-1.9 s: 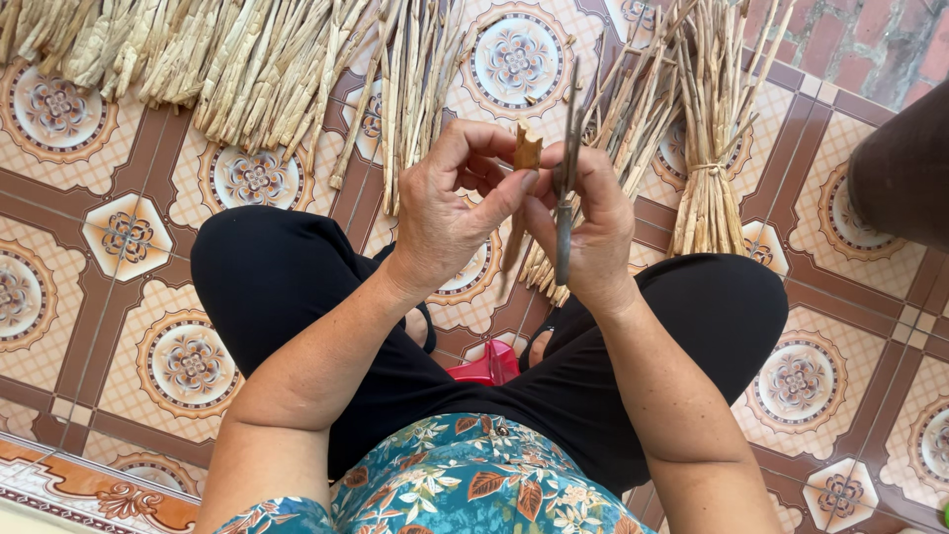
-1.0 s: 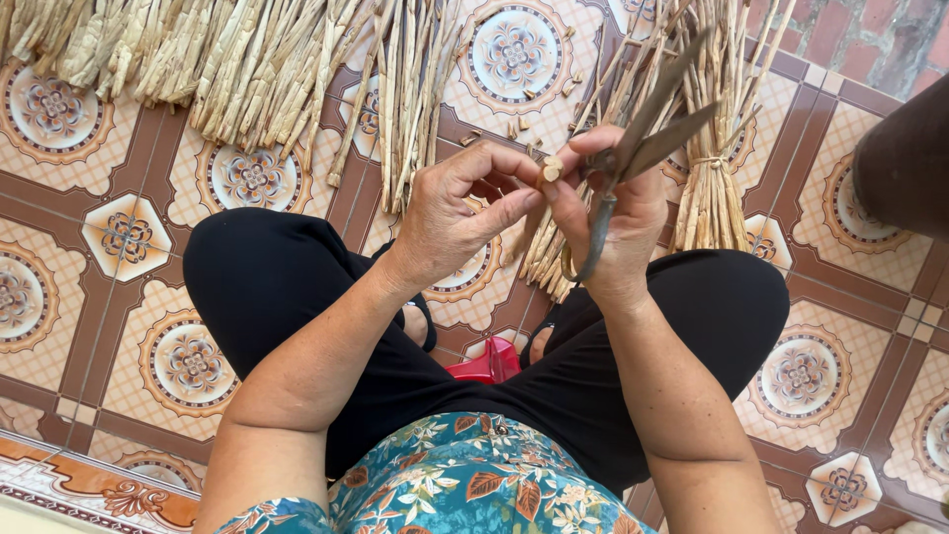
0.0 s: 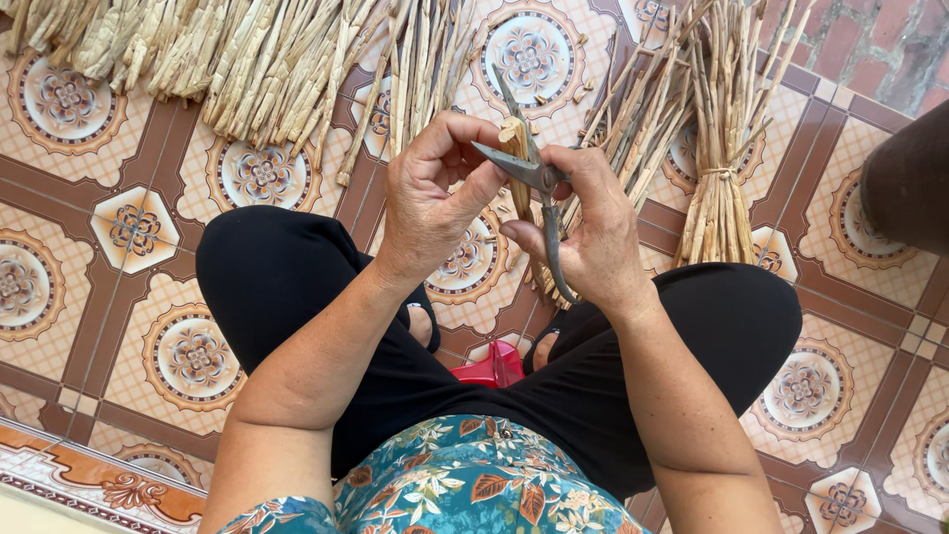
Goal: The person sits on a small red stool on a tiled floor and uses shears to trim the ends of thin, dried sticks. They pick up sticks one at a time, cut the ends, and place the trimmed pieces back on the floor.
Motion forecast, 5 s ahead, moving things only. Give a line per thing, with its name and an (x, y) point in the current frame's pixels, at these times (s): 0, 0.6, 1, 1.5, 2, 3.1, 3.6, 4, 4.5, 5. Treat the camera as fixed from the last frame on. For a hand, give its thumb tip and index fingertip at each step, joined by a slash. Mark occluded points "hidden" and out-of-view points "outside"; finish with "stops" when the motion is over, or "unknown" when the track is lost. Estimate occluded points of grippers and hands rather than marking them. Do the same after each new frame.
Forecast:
metal shears: (546, 181) (541, 186) (542, 187) (564, 154) (588, 150) (617, 150) (615, 133) (881, 160) (823, 166) (798, 116)
dried stick: (520, 190) (523, 208) (516, 203) (494, 216) (547, 174) (565, 166) (553, 152) (515, 85) hidden hidden
left hand: (504, 168)/(497, 147) (498, 156)/(495, 144) (492, 152)/(489, 141) (491, 148)/(489, 119) (463, 122)/(459, 77) (451, 118)/(454, 79) (479, 133)/(478, 119) (466, 112)/(460, 112) (529, 233)/(522, 225) (433, 202)/(423, 195)
right hand: (498, 232)/(539, 155) (497, 234)/(535, 168) (505, 226)/(531, 172) (515, 208)/(525, 159) (547, 187)/(561, 140) (575, 182)/(591, 140) (590, 145)/(617, 111) (856, 99)/(903, 88) (834, 110)/(812, 114) (757, 105)/(787, 91)

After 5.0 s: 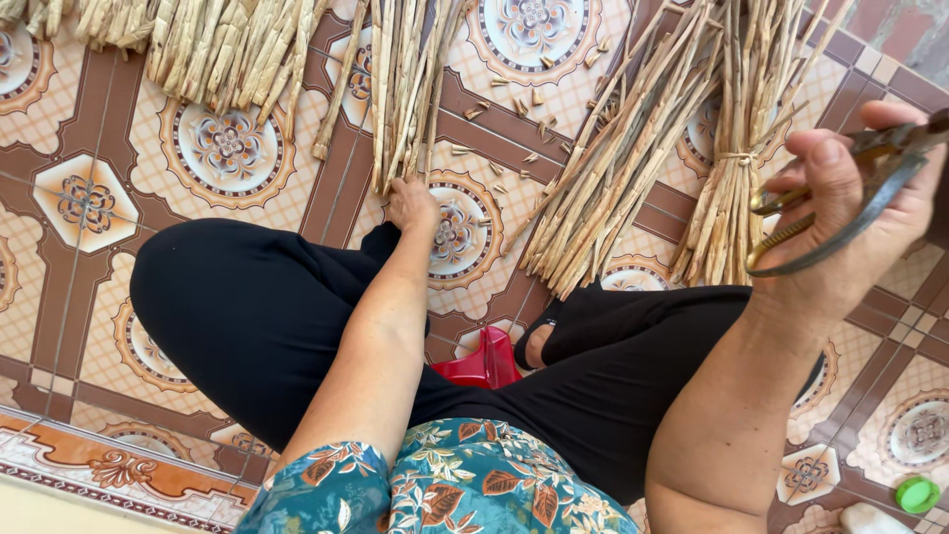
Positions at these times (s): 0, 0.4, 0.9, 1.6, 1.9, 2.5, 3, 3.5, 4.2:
metal shears: (867, 171) (808, 178) (669, 232) (540, 256) (530, 251) (528, 254) (523, 257) (517, 255) (530, 254)
dried stick: (427, 104) (468, 75) (450, 145) (452, 218) (469, 219) (491, 219) (484, 226) (489, 246) (501, 282)
left hand: (422, 190)/(411, 180) (489, 102)/(478, 85) (472, 244)/(487, 173) (464, 242)/(471, 176) (470, 245)/(476, 214) (474, 251)/(480, 209) (469, 251)/(481, 239) (469, 246)/(483, 241) (471, 238)/(476, 234)
right hand: (819, 151)/(857, 134) (749, 158)/(794, 138) (588, 260)/(632, 206) (490, 301)/(555, 228) (485, 292)/(546, 230) (480, 304)/(542, 229) (475, 304)/(537, 239) (473, 299)/(530, 242) (487, 300)/(530, 236)

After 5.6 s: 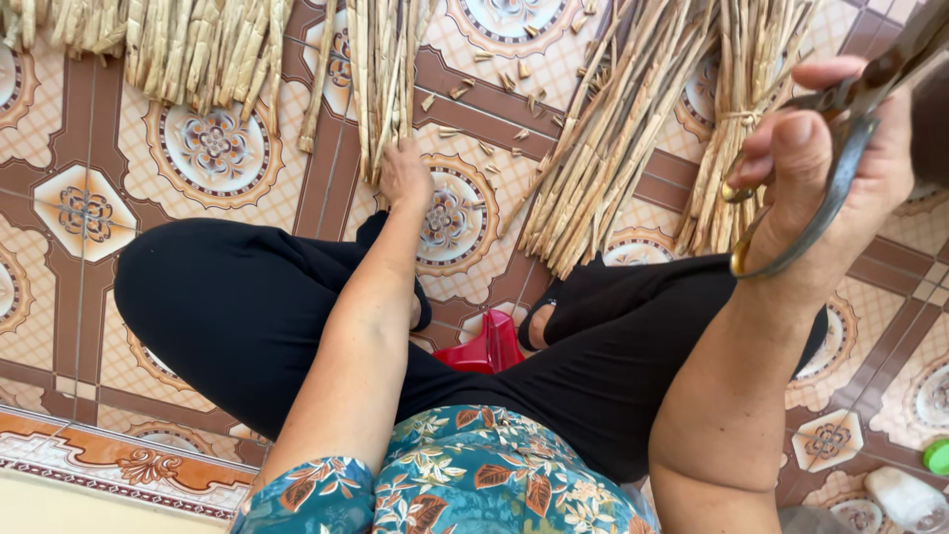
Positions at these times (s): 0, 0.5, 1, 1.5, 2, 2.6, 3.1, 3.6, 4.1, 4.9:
metal shears: (838, 126) (793, 97) (770, 110) (606, 193) (538, 238) (508, 248) (505, 260) (499, 256) (500, 251) (901, 219)
dried stick: hidden (405, 71) (447, 14) (400, 239) (468, 307) (470, 301) (474, 320) (475, 324) (469, 316) (606, 155)
left hand: (415, 162)/(408, 149) (402, 159)/(392, 155) (445, 56)/(457, 46) (415, 237)/(419, 199) (460, 300)/(462, 236) (439, 270)/(442, 231) (438, 275)/(433, 228) (438, 261)/(436, 244) (436, 250)/(437, 225) (586, 254)/(606, 251)
right hand: (795, 131)/(800, 102) (738, 101)/(751, 82) (705, 112)/(724, 80) (536, 247)/(562, 177) (477, 297)/(495, 212) (456, 324)/(502, 211) (452, 324)/(501, 229) (447, 327)/(500, 240) (454, 326)/(493, 233) outside/(914, 140)

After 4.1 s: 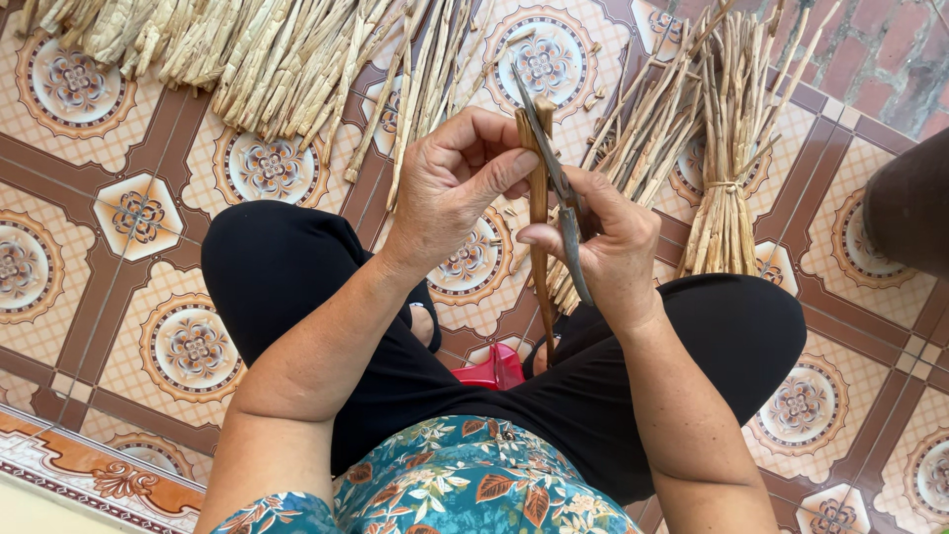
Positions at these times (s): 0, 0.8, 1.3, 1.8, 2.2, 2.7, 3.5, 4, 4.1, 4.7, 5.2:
metal shears: (559, 182) (822, 167) (846, 150) (821, 134) (808, 121) (798, 115) (655, 137) (594, 160) (587, 157) (555, 164) (555, 169)
dried stick: (538, 215) (629, 145) (587, 161) hidden hidden hidden hidden hidden hidden hidden hidden
dried stick: hidden hidden hidden hidden (435, 101) (483, 84) (548, 209) (535, 201) (529, 198) (521, 215) (518, 215)
left hand: (525, 160)/(526, 147) (609, 224)/(626, 214) (542, 230)/(553, 223) (433, 161)/(420, 151) (431, 151)/(427, 153) (480, 88)/(493, 66) (562, 175)/(565, 150) (543, 148)/(541, 136) (530, 141)/(528, 127) (518, 133)/(514, 130) (514, 129)/(509, 127)
right hand: (519, 236)/(553, 174) (884, 153)/(826, 121) (898, 147)/(843, 128) (842, 136)/(796, 128) (832, 128)/(787, 124) (792, 106)/(757, 102) (580, 162)/(616, 117) (539, 189)/(574, 129) (535, 196)/(573, 127) (516, 212)/(546, 144) (515, 208)/(546, 157)

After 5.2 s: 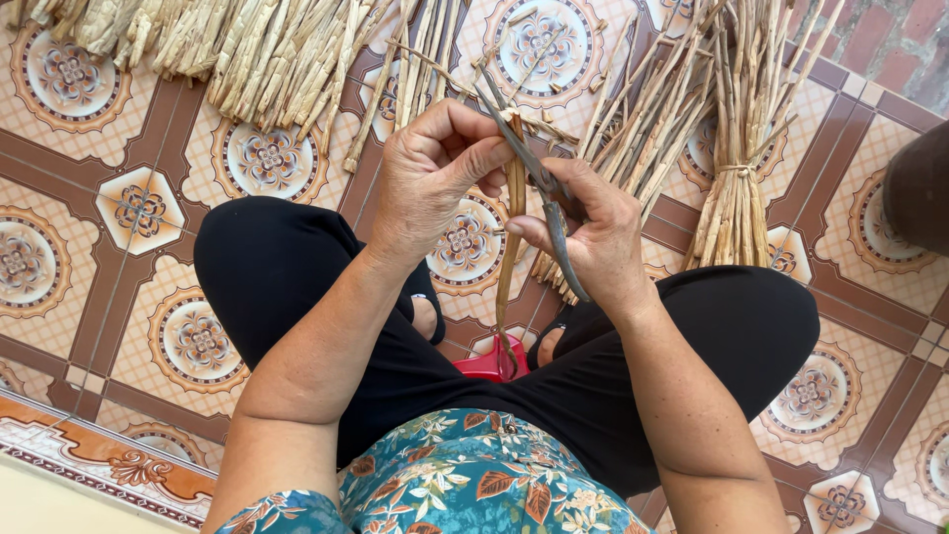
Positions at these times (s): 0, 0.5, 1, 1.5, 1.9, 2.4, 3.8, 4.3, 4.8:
metal shears: (546, 184) (610, 179) (888, 176) (851, 171) (861, 141) (848, 123) (855, 134) (843, 125) (831, 108)
dried stick: (513, 223) (481, 193) (634, 146) (608, 182) (608, 182) (608, 182) hidden hidden hidden
thin dried stick: (467, 92) (467, 92) (467, 92) (467, 92) (467, 92) outside (681, 17) hidden hidden
thin dried stick: (529, 71) (529, 71) (529, 71) (529, 71) (515, 93) (535, 106) hidden hidden hidden
left hand: (501, 145)/(496, 142) (486, 115)/(474, 111) (629, 240)/(638, 236) (487, 179)/(489, 165) (472, 145)/(464, 147) (535, 105)/(519, 86) (563, 144)/(563, 128) (494, 156)/(480, 134) (480, 143)/(467, 137)
right hand: (505, 225)/(536, 170) (570, 187)/(582, 152) (928, 173)/(891, 149) (894, 150)/(858, 136) (877, 140)/(847, 129) (856, 125)/(827, 122) (866, 132)/(841, 117) (853, 119)/(828, 113) (823, 96)/(805, 89)

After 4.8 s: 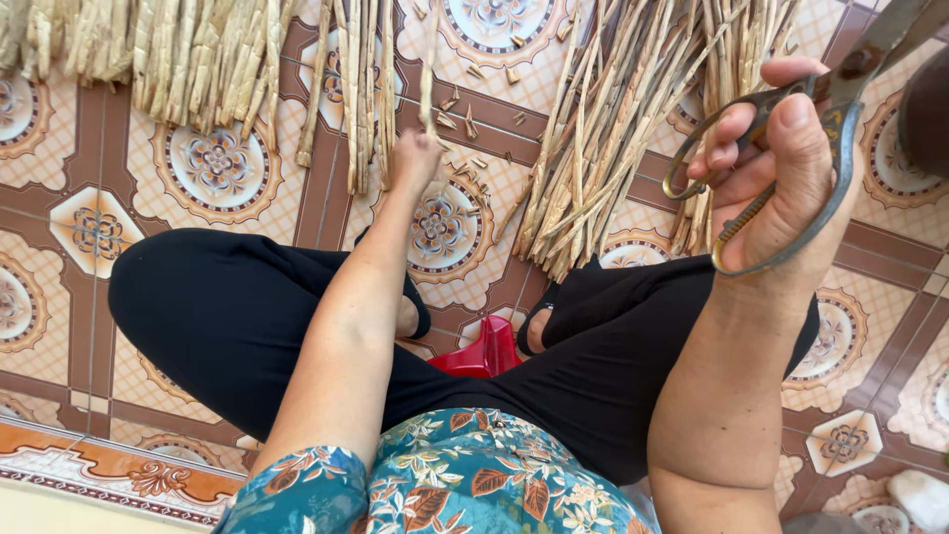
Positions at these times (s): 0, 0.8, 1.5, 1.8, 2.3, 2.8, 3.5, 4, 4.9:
metal shears: (808, 119) (670, 196) (626, 205) (542, 205) (520, 208) (513, 207) (508, 207) (514, 197) (928, 166)
dried stick: (429, 74) (517, 215) (522, 184) (506, 164) (505, 165) (504, 170) (503, 170) (476, 170) (606, 138)
left hand: (438, 145)/(423, 140) (540, 238)/(551, 214) (510, 221)/(502, 199) (463, 189)/(469, 172) (458, 192)/(462, 173) (450, 183)/(450, 187) (444, 169)/(450, 168) (436, 147)/(433, 149) (595, 265)/(603, 259)
right hand: (797, 109)/(776, 92) (567, 235)/(620, 170) (538, 244)/(581, 172) (490, 263)/(544, 179) (477, 265)/(531, 183) (468, 262)/(522, 190) (463, 268)/(512, 199) (476, 247)/(495, 193) outside/(936, 127)

